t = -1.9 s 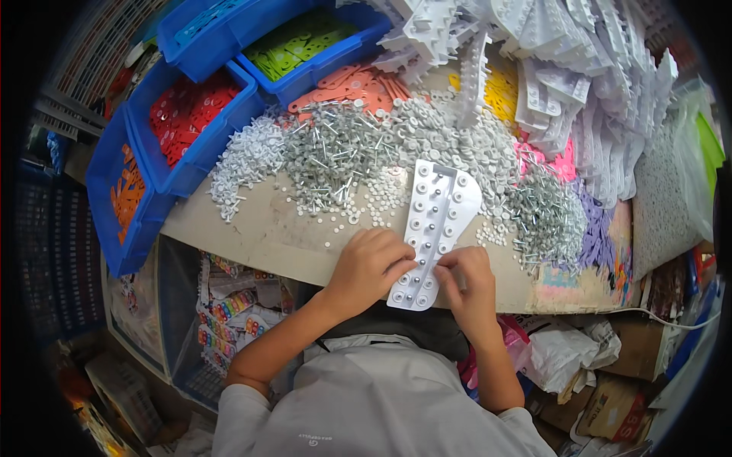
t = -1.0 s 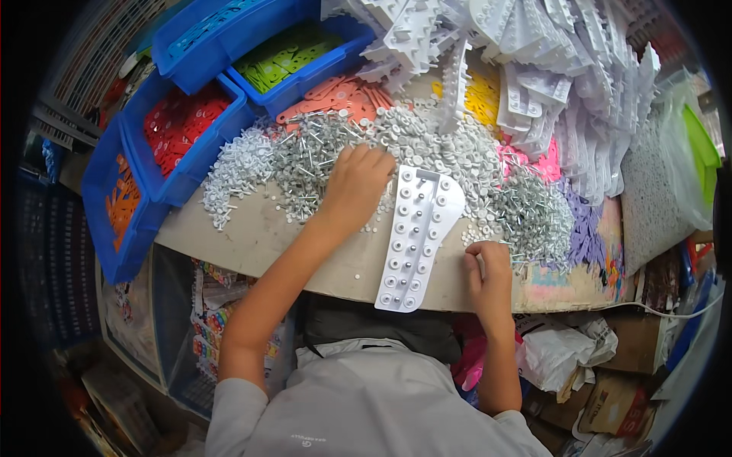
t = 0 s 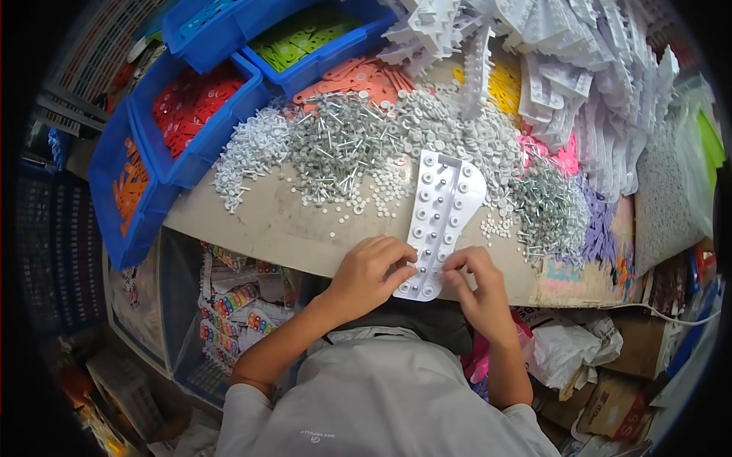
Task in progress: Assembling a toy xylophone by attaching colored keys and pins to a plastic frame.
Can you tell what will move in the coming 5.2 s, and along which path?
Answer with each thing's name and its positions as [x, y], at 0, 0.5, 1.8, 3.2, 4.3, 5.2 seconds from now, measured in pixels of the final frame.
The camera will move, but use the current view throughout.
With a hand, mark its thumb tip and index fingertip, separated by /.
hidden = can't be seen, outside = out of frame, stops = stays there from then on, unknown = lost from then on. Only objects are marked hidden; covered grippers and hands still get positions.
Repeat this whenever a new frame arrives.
left hand: [413, 271]/[411, 264] [408, 260]/[408, 253] [406, 290]/[407, 284] [373, 237]/[375, 222] [156, 168]/[151, 170] [287, 228]/[286, 208]
right hand: [452, 272]/[454, 267] [442, 280]/[442, 272] [503, 236]/[508, 232] [495, 237]/[500, 232] [223, 108]/[227, 103] [363, 99]/[346, 117]

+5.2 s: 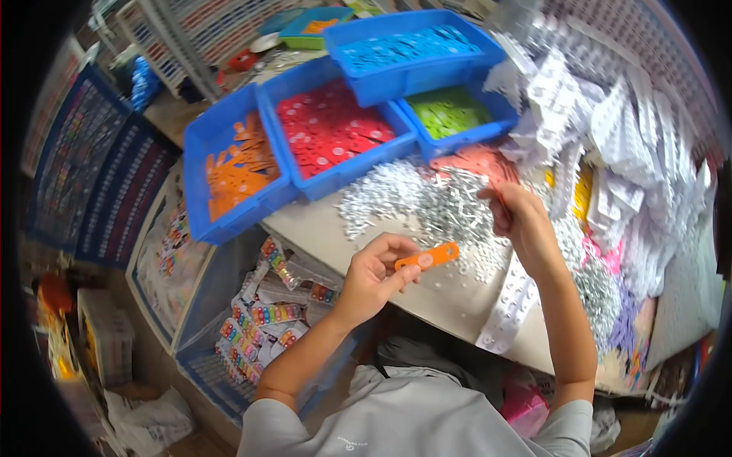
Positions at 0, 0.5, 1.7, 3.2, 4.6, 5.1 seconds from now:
orange xylophone key: [427, 258] [471, 259] [533, 251] stops
red xylophone key: [499, 197] [535, 271] [527, 264] stops
blue xylophone key: hidden hidden hidden [384, 28] [513, 274] [532, 265]
left hand: [418, 268]/[420, 251] [461, 265]/[455, 268] [511, 192]/[514, 175] [378, 40]/[376, 36] [495, 269]/[494, 266] [522, 264]/[520, 262]
right hand: [503, 188]/[483, 196] [541, 277]/[542, 272] [526, 266]/[547, 254] [442, 114]/[442, 111] [513, 291]/[522, 284] [512, 291]/[543, 270]

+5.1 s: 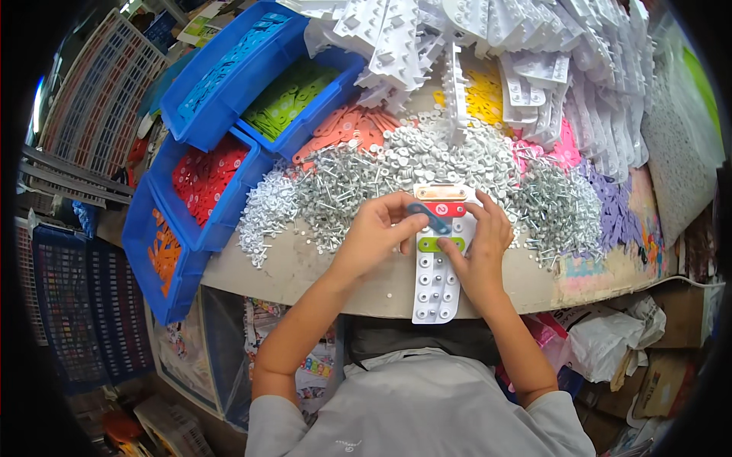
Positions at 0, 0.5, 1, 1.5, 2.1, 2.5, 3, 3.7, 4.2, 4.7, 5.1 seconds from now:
blue xylophone key: [429, 218] [437, 224] [450, 227] [441, 226] stops
salmon xylophone key: hidden hidden hidden hidden hidden hidden [406, 222] [445, 262] [442, 261] stops
yellow xylophone key: hidden hidden hidden hidden hidden hidden [512, 149] [487, 272] [446, 282] [437, 278] [438, 278]
left hand: [426, 217]/[427, 213] [435, 222]/[434, 215] [449, 227]/[445, 221] [377, 141]/[375, 132] [357, 126]/[349, 131] [362, 125]/[354, 121] [403, 213]/[410, 213] [434, 259]/[430, 257] [429, 257]/[423, 252] [422, 278]/[407, 257] [402, 282]/[394, 267]
right hand: [445, 243]/[469, 206] [481, 238]/[491, 219] [476, 240]/[485, 222] [475, 243]/[483, 224] [491, 122]/[490, 122] [484, 111]/[482, 113] [518, 153]/[512, 157] [496, 271]/[498, 272] [463, 282]/[464, 277] [453, 277]/[466, 275] [578, 156]/[579, 152]

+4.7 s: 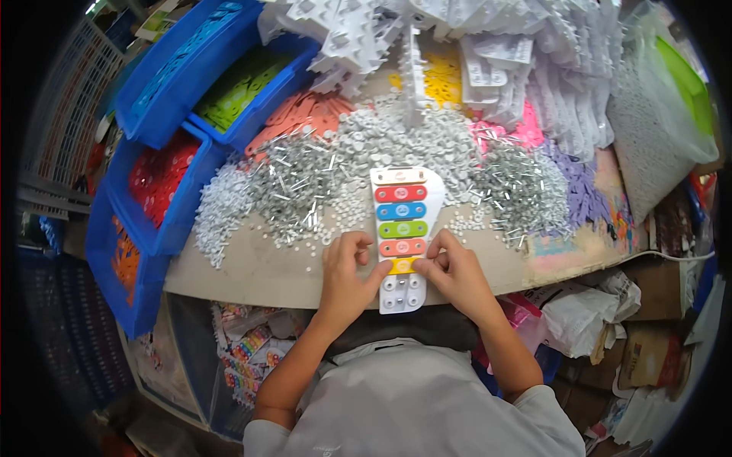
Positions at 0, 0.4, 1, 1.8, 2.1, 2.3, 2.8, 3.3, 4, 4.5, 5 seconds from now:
purple xylophone key: hidden hidden hidden hidden hidden hidden hidden hidden [560, 237] [402, 303] [407, 301]
left hand: [387, 266]/[369, 245] [366, 272]/[357, 256] [367, 266]/[362, 256] [406, 298]/[399, 292] [399, 298]/[386, 297] [389, 279]/[377, 278] [385, 281]/[370, 274] [387, 311]/[362, 287] [364, 291]/[359, 277] [390, 298]/[377, 268] [398, 297]/[386, 264]
right hand: [419, 263]/[433, 260] [543, 137]/[544, 132] [531, 142]/[534, 138] [413, 303]/[412, 288] [417, 300]/[418, 292] [413, 285]/[417, 281] [420, 277]/[434, 278] [583, 216]/[584, 217] [558, 232]/[556, 231] [420, 299]/[419, 293] [430, 292]/[445, 293]

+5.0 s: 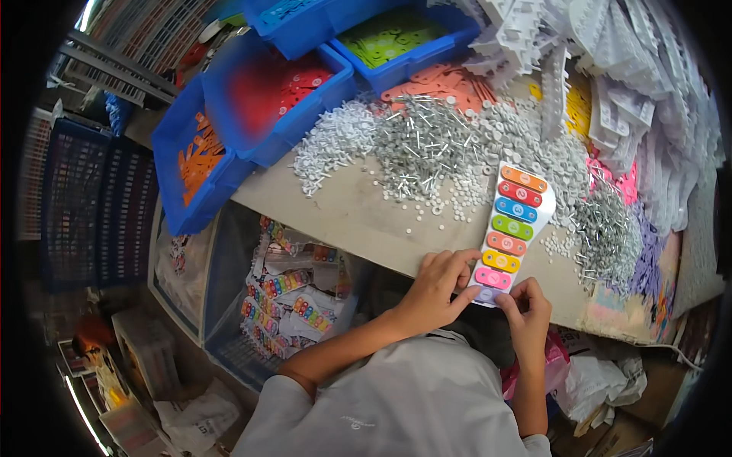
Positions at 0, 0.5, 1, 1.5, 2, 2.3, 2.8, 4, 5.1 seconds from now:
left hand: [475, 290]/[479, 255] [336, 167]/[336, 161] [329, 162]/[326, 157] [375, 186]/[375, 182] [502, 165]/[503, 168] [508, 165]/[506, 167] [510, 176]/[491, 171] [373, 175]/[373, 171] [433, 168]/[435, 162]
right hand: [500, 297]/[513, 303] [518, 284]/[517, 294] [615, 290]/[616, 289] [616, 282]/[613, 286] [551, 188]/[549, 197] [546, 181]/[544, 191] [540, 183]/[544, 199] [624, 281]/[626, 278] [551, 209]/[555, 207]

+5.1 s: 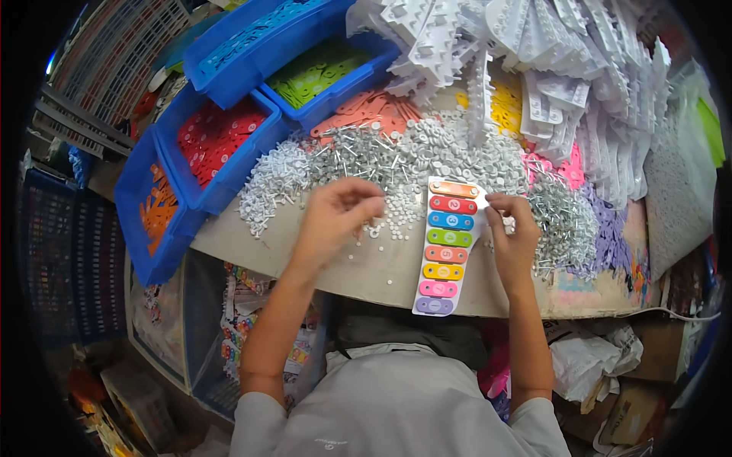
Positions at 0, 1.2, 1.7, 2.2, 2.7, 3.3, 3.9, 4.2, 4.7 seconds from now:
left hand: [363, 193]/[366, 188] [449, 198]/[431, 197] [385, 200]/[379, 197] [290, 185]/[285, 182] [291, 190]/[287, 184] [386, 208]/[388, 202] [436, 216]/[437, 216] [443, 214]/[424, 202] [445, 217]/[434, 197]
right hand: [491, 211]/[495, 209] [471, 204]/[485, 199] [571, 223]/[573, 230] [589, 267]/[592, 264] [589, 266]/[592, 267] [496, 231]/[491, 231] [475, 222]/[475, 224] [474, 220]/[492, 209] [468, 219]/[483, 197]

